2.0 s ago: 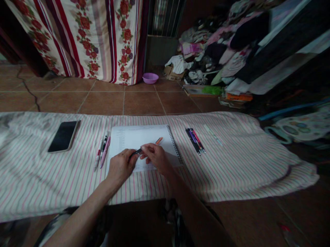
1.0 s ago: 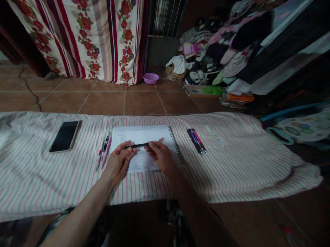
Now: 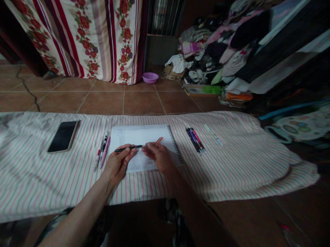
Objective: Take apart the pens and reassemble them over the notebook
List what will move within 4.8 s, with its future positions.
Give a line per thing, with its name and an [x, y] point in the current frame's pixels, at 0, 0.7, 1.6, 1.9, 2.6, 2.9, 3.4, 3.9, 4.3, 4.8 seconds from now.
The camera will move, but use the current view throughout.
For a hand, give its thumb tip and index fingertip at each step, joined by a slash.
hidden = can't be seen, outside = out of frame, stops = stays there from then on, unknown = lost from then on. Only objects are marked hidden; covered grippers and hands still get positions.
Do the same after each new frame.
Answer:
black pen barrel: [128, 148] [128, 148] [123, 149] [121, 149] [120, 148] [118, 147] [113, 147] [119, 151] [122, 145] [123, 147]
thin pen ink refill: hidden hidden [141, 146] [139, 146] [139, 146] [139, 145] [139, 143] [144, 140] stops
left hand: [129, 150]/[129, 146] [130, 150]/[129, 145] [126, 151]/[125, 146] [122, 151]/[122, 147] [122, 150]/[121, 146] [121, 149]/[121, 144] [116, 149]/[115, 144] [125, 151]/[123, 148] [126, 148]/[124, 140] [128, 148]/[126, 140]
right hand: [147, 143]/[147, 145] [144, 145]/[143, 146] [143, 144]/[146, 146] [142, 144]/[144, 147] [142, 143]/[145, 145] [144, 142]/[146, 145] [147, 140]/[151, 143] [151, 138]/[154, 140] stops

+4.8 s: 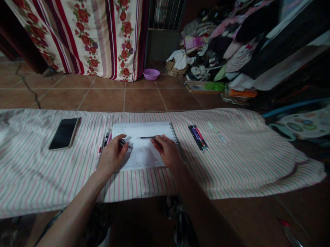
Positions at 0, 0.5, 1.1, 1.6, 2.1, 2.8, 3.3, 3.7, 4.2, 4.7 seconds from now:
black pen barrel: [124, 144] [126, 143] [130, 148] [129, 151] [128, 154] hidden hidden [122, 160] [116, 163] hidden
thin pen ink refill: [147, 138] [145, 138] [144, 139] [144, 139] [143, 139] [135, 142] stops
left hand: [129, 145]/[128, 137] [131, 140]/[126, 138] [132, 145]/[128, 138] [129, 146]/[128, 141] [127, 148]/[127, 143] [124, 149]/[124, 143] [121, 148]/[121, 142] [116, 149]/[119, 144] [109, 150]/[115, 145] [121, 146]/[124, 139]
right hand: [155, 135]/[158, 138] [153, 136]/[156, 138] [152, 137]/[155, 140] [152, 137]/[155, 139] [152, 136]/[155, 139] [144, 139]/[147, 142] stops

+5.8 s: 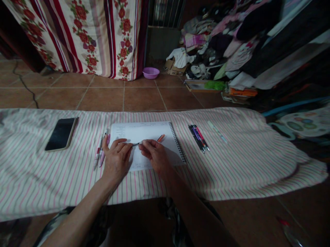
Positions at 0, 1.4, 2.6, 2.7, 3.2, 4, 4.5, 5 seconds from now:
black pen barrel: hidden hidden [108, 152] [108, 152] [108, 152] [108, 152] [108, 152] [111, 161]
thin pen ink refill: [136, 144] [135, 145] [127, 142] [126, 142] [125, 139] [125, 138] [134, 138] [134, 141]
left hand: [131, 148]/[134, 146] [130, 149]/[134, 147] [131, 145]/[132, 144] [129, 145]/[129, 143] [128, 143]/[128, 140] [128, 143]/[129, 139] [131, 146]/[132, 145] [108, 155]/[116, 152]

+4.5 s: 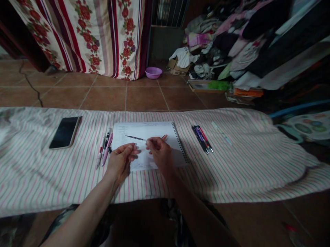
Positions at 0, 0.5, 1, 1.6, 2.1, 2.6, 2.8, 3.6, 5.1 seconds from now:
black pen barrel: [110, 150] [114, 160] [115, 160] [117, 160] [119, 158] [124, 152] [127, 150] [123, 141] [119, 143]
thin pen ink refill: [136, 138] [136, 141] [134, 144] [133, 146] [132, 146] stops
left hand: [133, 146]/[135, 144] [111, 154]/[118, 151] [113, 158]/[120, 156] [114, 158]/[122, 157] [116, 158]/[122, 155] [118, 153]/[127, 148] [122, 152]/[132, 148] [131, 144]/[129, 143] [120, 143]/[120, 144]
right hand: [148, 141]/[148, 142] [147, 143]/[147, 145] [146, 148]/[145, 146] [144, 149]/[144, 146] [142, 152]/[142, 146] [135, 155]/[134, 147] [136, 156]/[132, 152] [135, 151]/[132, 146] [137, 153]/[134, 147]

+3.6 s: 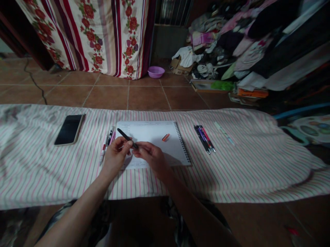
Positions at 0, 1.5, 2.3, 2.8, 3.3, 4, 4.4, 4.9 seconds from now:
black pen barrel: [127, 138] [122, 140] [116, 140] [117, 140] [114, 141] [110, 138] [120, 141] [125, 143]
left hand: [134, 142]/[132, 141] [122, 141]/[123, 141] [114, 138]/[115, 141] [114, 139]/[118, 140] [112, 138]/[115, 138] [109, 138]/[110, 138] [124, 141]/[123, 145] [131, 144]/[130, 147]
right hand: [137, 149]/[135, 144] [140, 151]/[137, 145] [147, 139]/[145, 139] [145, 139]/[143, 140] [143, 143]/[141, 141] [150, 142]/[147, 141] [145, 147]/[143, 144] [144, 148]/[143, 147]

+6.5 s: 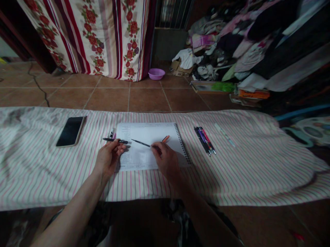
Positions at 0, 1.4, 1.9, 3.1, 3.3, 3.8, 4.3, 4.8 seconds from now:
black pen barrel: [115, 141] [119, 141] [120, 142] [121, 142] stops
left hand: [118, 142]/[120, 139] [122, 143]/[123, 141] [122, 143]/[124, 141] [124, 143]/[126, 141] stops

